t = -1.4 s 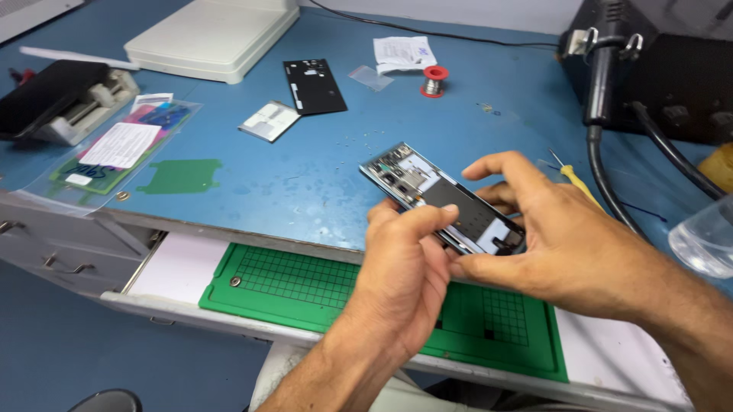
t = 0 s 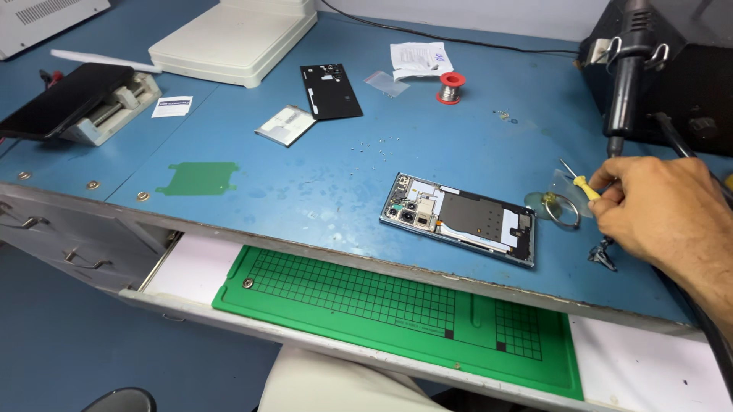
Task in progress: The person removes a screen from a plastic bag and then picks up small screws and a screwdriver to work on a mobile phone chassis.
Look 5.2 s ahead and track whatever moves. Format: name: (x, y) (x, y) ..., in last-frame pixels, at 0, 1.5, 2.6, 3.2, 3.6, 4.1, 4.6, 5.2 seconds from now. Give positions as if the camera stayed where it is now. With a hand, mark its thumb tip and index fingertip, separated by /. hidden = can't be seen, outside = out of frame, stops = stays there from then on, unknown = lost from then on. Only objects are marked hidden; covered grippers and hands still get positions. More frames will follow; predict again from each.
clear plastic bag with screen frame: hidden (340, 276) (127, 192) (321, 267) (331, 232) (358, 215) (345, 236) (356, 123)
yellow screwdriver with green cap: (590, 191) hidden (609, 222) stops
left hand: (134, 139)/(126, 135) (373, 196)/(382, 213) (194, 106)/(192, 120) (377, 131)/(347, 178) (360, 106)/(361, 167) (369, 122)/(366, 93) (381, 148)/(376, 127) (201, 157)/(260, 115)
right hand: (599, 212)/(603, 193) (404, 203)/(410, 205) (456, 175)/(438, 142) (389, 159)/(413, 200) (418, 126)/(414, 194) (421, 95)/(437, 186) (405, 150)/(393, 164) (490, 82)/(483, 70)

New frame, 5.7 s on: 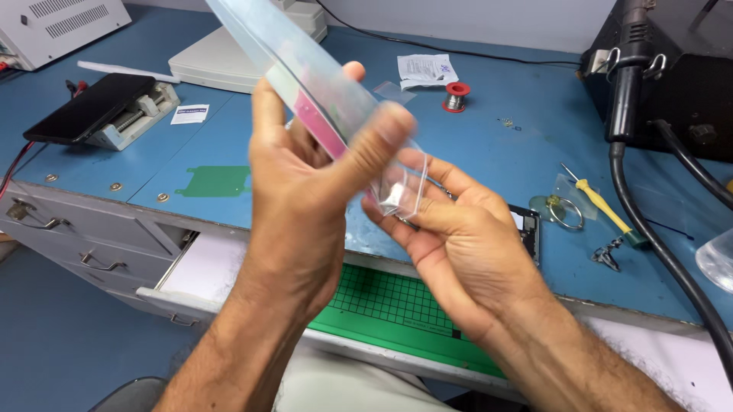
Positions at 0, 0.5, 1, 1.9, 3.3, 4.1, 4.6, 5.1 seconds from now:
clear plastic bag with screen frame: (321, 92) (259, 131) (258, 129) (260, 130) (234, 150) (177, 145) (247, 133) (250, 135)
small pink zip bag: hidden hidden hidden hidden (402, 169) (489, 108) (513, 113) (513, 113)
blue adhesive film with black oval: hidden hidden hidden hidden (393, 124) (363, 214) stops
left hand: (391, 117)/(331, 59) (238, 78)/(296, 72) (265, 94)/(307, 53) (289, 104)/(288, 48) (261, 127)/(236, 75) (196, 110)/(168, 81) (276, 109)/(261, 60) (272, 122)/(252, 72)
right hand: (410, 189)/(400, 162) (418, 179)/(385, 160) (401, 173)/(377, 163) (421, 170)/(386, 163) (415, 160)/(413, 172) (504, 106)/(504, 102) (387, 149)/(366, 146) (404, 150)/(394, 154)

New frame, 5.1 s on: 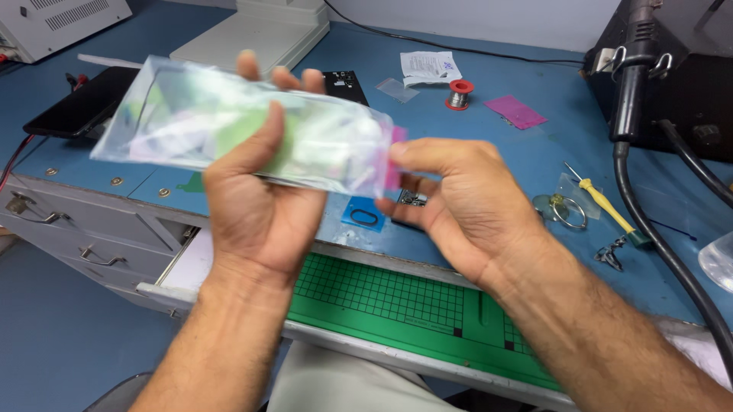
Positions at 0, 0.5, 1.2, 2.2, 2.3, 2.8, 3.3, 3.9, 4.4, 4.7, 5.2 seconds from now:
open phone chassis: (412, 200) (412, 200) (412, 200) (442, 202) (423, 185) (432, 103) (520, 149) (466, 216) stops
clear plastic bag with screen frame: (246, 128) (158, 141) (158, 149) stops
small pink zip bag of screws: (395, 158) (568, 119) (529, 162) (529, 162) (529, 162) (529, 162) (529, 162) (529, 162) (517, 171) (513, 173) (517, 119)
blue adhesive film with black oval: (364, 214) (364, 214) (364, 214) (364, 214) (364, 214) (347, 212) (316, 201) (286, 190) stops
left hand: (270, 116)/(250, 64) (186, 89)/(226, 118) (362, 193)/(345, 131) (425, 396)/(422, 380) outside/(444, 397) (454, 278)/(433, 210) (353, 234)/(331, 165) (364, 201)/(359, 172) (356, 205)/(362, 176) (353, 193)/(361, 167) (454, 159)/(440, 93)
right hand: (404, 146)/(394, 149) (587, 112)/(579, 119) (570, 152)/(591, 121) (445, 239)/(455, 174) (432, 227)/(449, 167) (430, 157)/(462, 77) (515, 194)/(559, 147) (469, 255)/(459, 187) (475, 226)/(476, 169) (527, 187)/(522, 152) (521, 141)/(538, 134)

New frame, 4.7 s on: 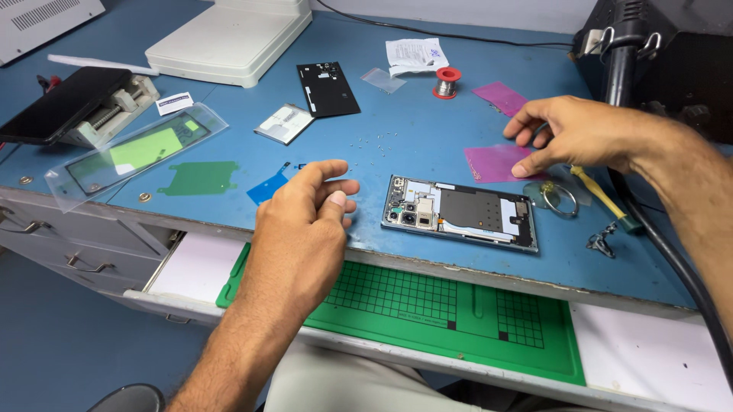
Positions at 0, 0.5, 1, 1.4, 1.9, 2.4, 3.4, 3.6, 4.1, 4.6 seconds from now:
small pink zip bag of screws: (499, 164) (499, 109) (632, 117) (621, 111) (465, 110) (319, 96) (344, 123) (343, 125) (392, 121) (416, 120)
left hand: (337, 191)/(346, 164) (440, 151)/(423, 84) (398, 167)/(378, 127) (444, 133)/(441, 102) (397, 69)/(395, 80) (317, 114)/(317, 107) (344, 141)/(344, 130) (344, 144)/(345, 133) (389, 134)/(388, 115) (401, 127)/(396, 120)
right hand: (515, 176)/(510, 141) (507, 130)/(523, 122) (627, 127)/(642, 117) (617, 122)/(626, 111) (465, 108)/(453, 106) (427, 99)/(403, 110) (453, 97)/(437, 95) (499, 88)/(489, 81) (426, 118)/(421, 111) (429, 88)/(455, 140)

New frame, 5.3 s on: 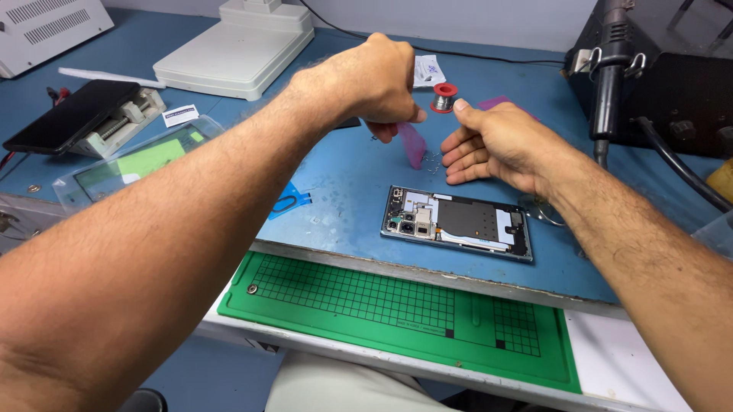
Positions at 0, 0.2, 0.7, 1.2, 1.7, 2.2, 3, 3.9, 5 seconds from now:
yellow screwdriver with green cap: hidden hidden hidden (577, 189) (603, 174) (640, 181) (599, 103) (565, 91) (572, 144)
small pink zip bag of screws: (410, 142) (410, 143) (407, 137) (194, 74) (154, 99) (170, 96) stops
left hand: (415, 118)/(388, 120) (421, 114)/(395, 118) (406, 108)/(391, 103) (194, 107)/(187, 88) (241, 88)/(230, 57) (419, 153)/(425, 144) (490, 148)/(508, 146) (491, 168)/(508, 173) (494, 201)/(529, 189)
right hand: (463, 101)/(449, 147) (466, 100)/(450, 146) (496, 124)/(493, 142) (563, 190)/(569, 169) (585, 151)/(595, 138) (639, 149)/(624, 151) (609, 88)/(621, 54) (564, 84)/(572, 34) (556, 150)/(570, 105)

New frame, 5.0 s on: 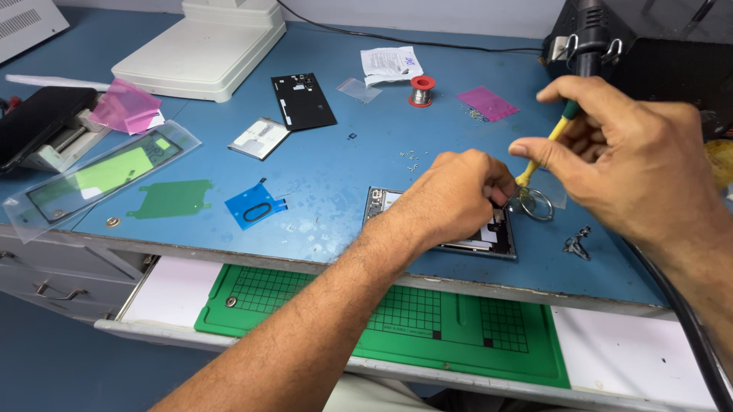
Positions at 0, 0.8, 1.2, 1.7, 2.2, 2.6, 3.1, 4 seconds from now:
yellow screwdriver with green cap: (547, 147) (547, 152) (548, 154) (538, 157) (608, 75) (621, 77) (618, 88) (545, 130)
left hand: (473, 201)/(509, 188) (424, 147)/(435, 139) (430, 156)/(430, 137) (433, 126)/(437, 96) (496, 143)/(495, 110) (513, 162)/(537, 131) (515, 163)/(537, 133) (472, 209)/(510, 123)
right hand: (533, 149)/(545, 102) (542, 137)/(541, 88) (547, 134)/(546, 88) (534, 144)/(528, 101) (606, 68)/(629, 13) (625, 63)/(624, 10) (626, 73)/(648, 5) (542, 136)/(537, 84)

